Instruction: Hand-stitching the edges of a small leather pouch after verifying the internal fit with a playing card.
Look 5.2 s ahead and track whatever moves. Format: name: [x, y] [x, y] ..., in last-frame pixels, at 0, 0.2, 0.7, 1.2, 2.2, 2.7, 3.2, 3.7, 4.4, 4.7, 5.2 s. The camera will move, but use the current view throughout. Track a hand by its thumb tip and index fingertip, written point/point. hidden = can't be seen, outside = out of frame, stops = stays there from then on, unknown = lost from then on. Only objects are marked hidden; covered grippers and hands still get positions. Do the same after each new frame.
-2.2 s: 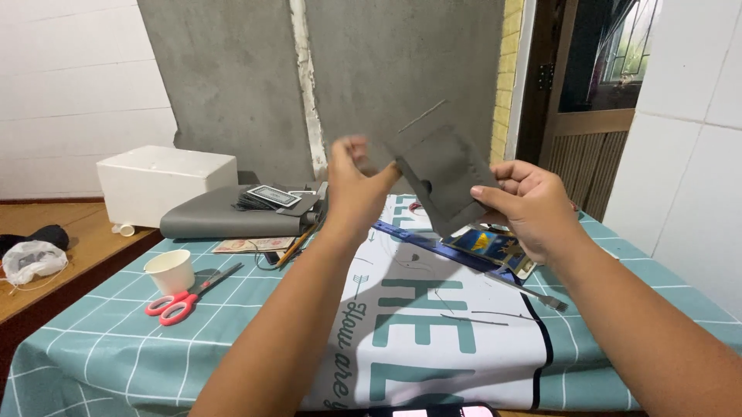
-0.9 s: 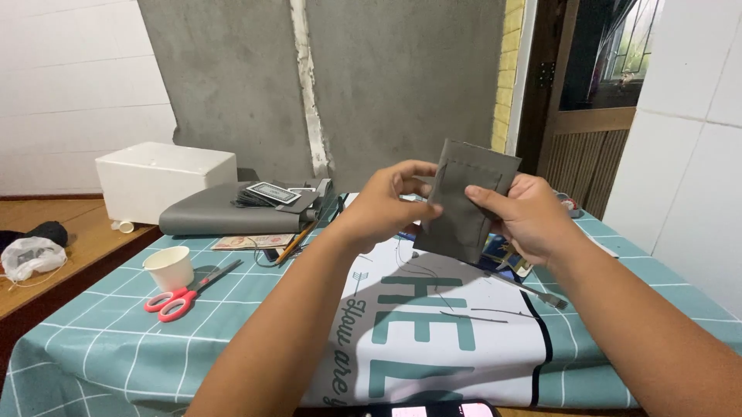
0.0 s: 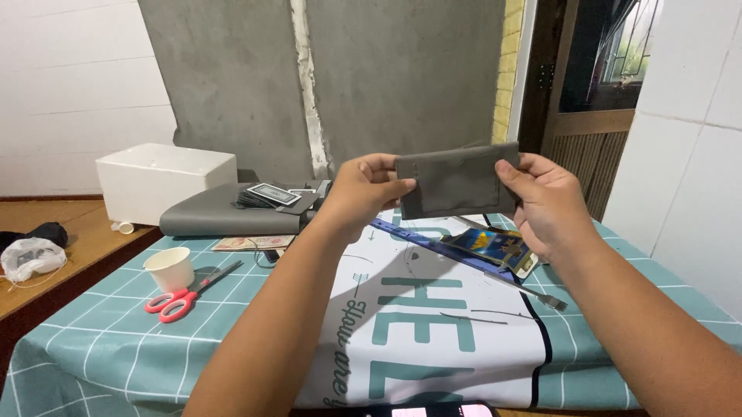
gray leather pouch: [457, 182] [455, 183] [456, 186] [450, 186] [430, 179] [488, 160] [456, 187] [456, 192] [451, 190] [456, 188] [453, 193]
left hand: [412, 187]/[413, 167] [411, 186]/[412, 167] [420, 195]/[420, 178] [411, 185]/[414, 174] [384, 158]/[392, 161] [470, 229]/[472, 182] [424, 201]/[419, 176] [458, 216]/[421, 176] [437, 211]/[408, 155] [453, 214]/[413, 153] [448, 211]/[412, 160]
right hand: [499, 161]/[499, 157] [499, 166]/[498, 158] [503, 168]/[503, 163] [505, 160]/[501, 160] [508, 165]/[519, 163] [485, 181]/[473, 171] [470, 181]/[473, 183] [450, 188]/[465, 207] [473, 187]/[483, 203] [451, 186]/[464, 186] [445, 187]/[471, 204]

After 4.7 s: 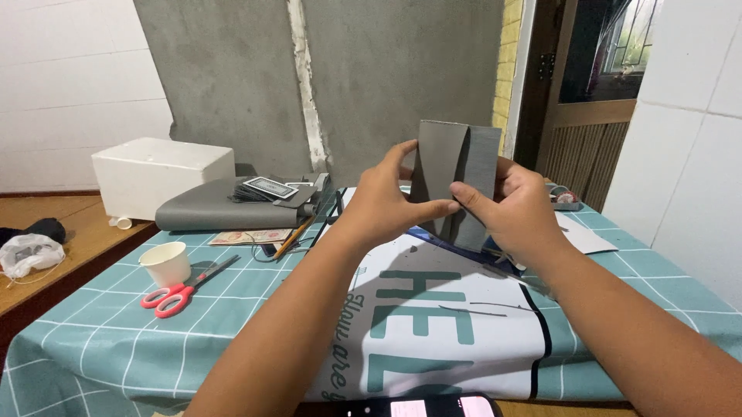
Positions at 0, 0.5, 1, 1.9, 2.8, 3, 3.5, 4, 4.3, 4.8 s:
gray leather pouch: [454, 180] [451, 185] [446, 191] [422, 177] [412, 197] [408, 197] [332, 187] [352, 153] [348, 150] [420, 143]
sewing needle with thread: hidden hidden hidden hidden hidden hidden [527, 139] [542, 95] [544, 104] [454, 136]
left hand: [451, 206]/[410, 144] [446, 203]/[409, 151] [415, 204]/[413, 158] [406, 162]/[414, 157] [394, 177]/[398, 181] [388, 177]/[378, 191] [317, 167]/[330, 172] [344, 138]/[341, 147] [329, 142]/[326, 143] [390, 136]/[405, 120]
right hand: [450, 177]/[463, 177] [443, 179]/[469, 196] [466, 195]/[466, 178] [496, 153]/[456, 187] [578, 115]/[557, 110] [603, 117]/[590, 113] [532, 139]/[529, 149] [531, 98]/[526, 100] [533, 105]/[529, 110] [458, 139]/[452, 140]

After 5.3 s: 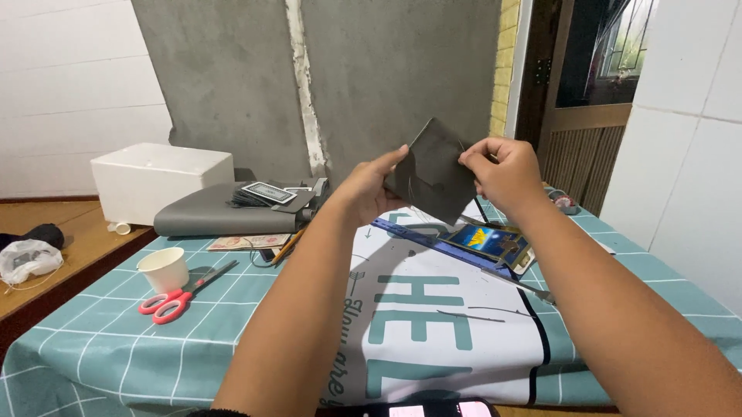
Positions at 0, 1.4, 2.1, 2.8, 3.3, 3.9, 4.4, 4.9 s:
gray leather pouch: [435, 171] [424, 116] [442, 117] [443, 125] [446, 122] [446, 122] [448, 125] [467, 144]
sewing needle with thread: [461, 148] [428, 165] [419, 170] [418, 171] [418, 172] [419, 171] [421, 173] hidden
left hand: [411, 142]/[411, 165] [383, 125]/[397, 125] [391, 121]/[411, 124] [399, 124]/[415, 125] [397, 126]/[414, 129] [399, 125]/[416, 129] [402, 124]/[420, 130] [430, 143]/[439, 142]
right hand: [471, 157]/[461, 163] [433, 168]/[432, 165] [423, 175]/[420, 173] [424, 176]/[421, 178] [426, 177]/[421, 179] [426, 176]/[421, 178] [428, 177]/[422, 179] [437, 179]/[435, 181]

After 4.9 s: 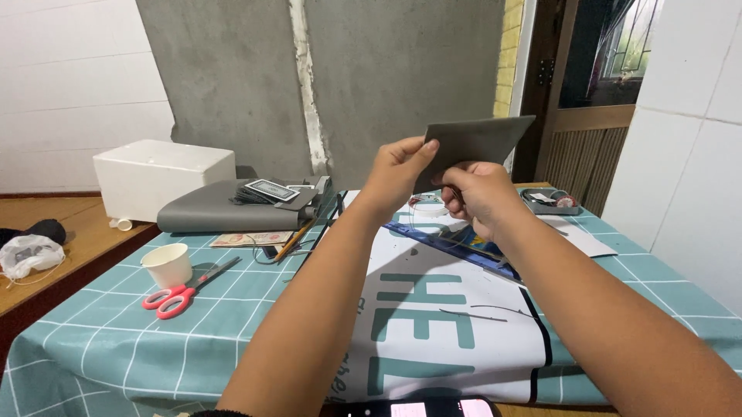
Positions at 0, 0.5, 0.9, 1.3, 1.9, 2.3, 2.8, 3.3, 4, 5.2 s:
gray leather pouch: [472, 144] [484, 153] [478, 155] [476, 156] [468, 156] [467, 159] [467, 163] [471, 161] [466, 163] [463, 124]
left hand: [434, 142]/[444, 141] [447, 150]/[453, 141] [440, 144]/[446, 140] [437, 147]/[441, 141] [429, 148]/[431, 144] [440, 152]/[441, 153] [440, 158]/[445, 157] [439, 161]/[441, 161] [431, 161]/[436, 155] [421, 140]/[428, 144]

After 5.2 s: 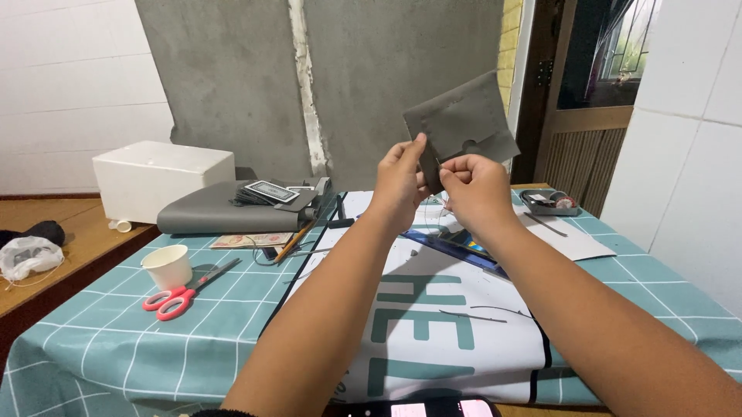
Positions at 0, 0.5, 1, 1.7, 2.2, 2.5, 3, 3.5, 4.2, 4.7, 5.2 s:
gray leather pouch: [461, 125] [460, 126] [457, 118] [457, 127] [455, 122] [453, 121] [459, 116] [459, 105] [462, 103] stops
left hand: [419, 140]/[426, 145] [423, 149]/[432, 150] [420, 138]/[431, 141] [418, 146]/[423, 145] [419, 142]/[426, 139] [419, 143]/[426, 142] [423, 142]/[428, 149] [424, 136]/[428, 147] [427, 137]/[430, 148] [430, 138]/[432, 149] [435, 139]/[438, 144]
right hand: [442, 175]/[440, 171] [442, 179]/[440, 173] [444, 172]/[439, 171] [438, 176]/[433, 177] [439, 174]/[435, 172] [438, 171]/[437, 168] [441, 168]/[438, 164] [441, 162]/[439, 158] [444, 158]/[442, 157] stops

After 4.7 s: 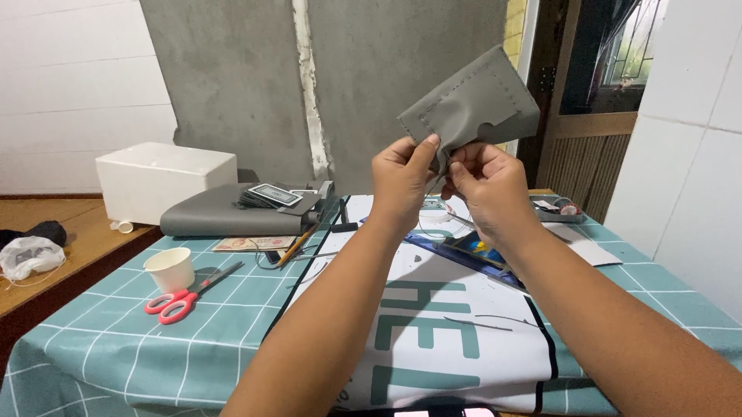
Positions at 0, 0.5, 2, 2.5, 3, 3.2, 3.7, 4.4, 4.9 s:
gray leather pouch: [468, 108] [471, 107] [458, 115] [466, 113] [467, 112] [468, 113] [466, 88] [495, 73] [497, 75]
sewing needle with thread: [450, 161] [452, 160] [440, 169] [441, 162] [444, 162] [444, 162] [445, 151] [469, 152] [475, 152]
left hand: [435, 143]/[437, 153] [440, 144]/[443, 148] [422, 142]/[424, 145] [428, 142]/[431, 147] [433, 142]/[435, 148] [433, 144]/[436, 150] [427, 130]/[433, 138] [450, 118]/[457, 121] [456, 116]/[457, 133]
right hand: [450, 162]/[449, 160] [452, 160]/[451, 159] [446, 172]/[442, 165] [444, 167]/[438, 162] [443, 167]/[439, 161] [444, 167]/[439, 161] [450, 158]/[446, 152] [476, 163]/[474, 166] [489, 169]/[478, 166]

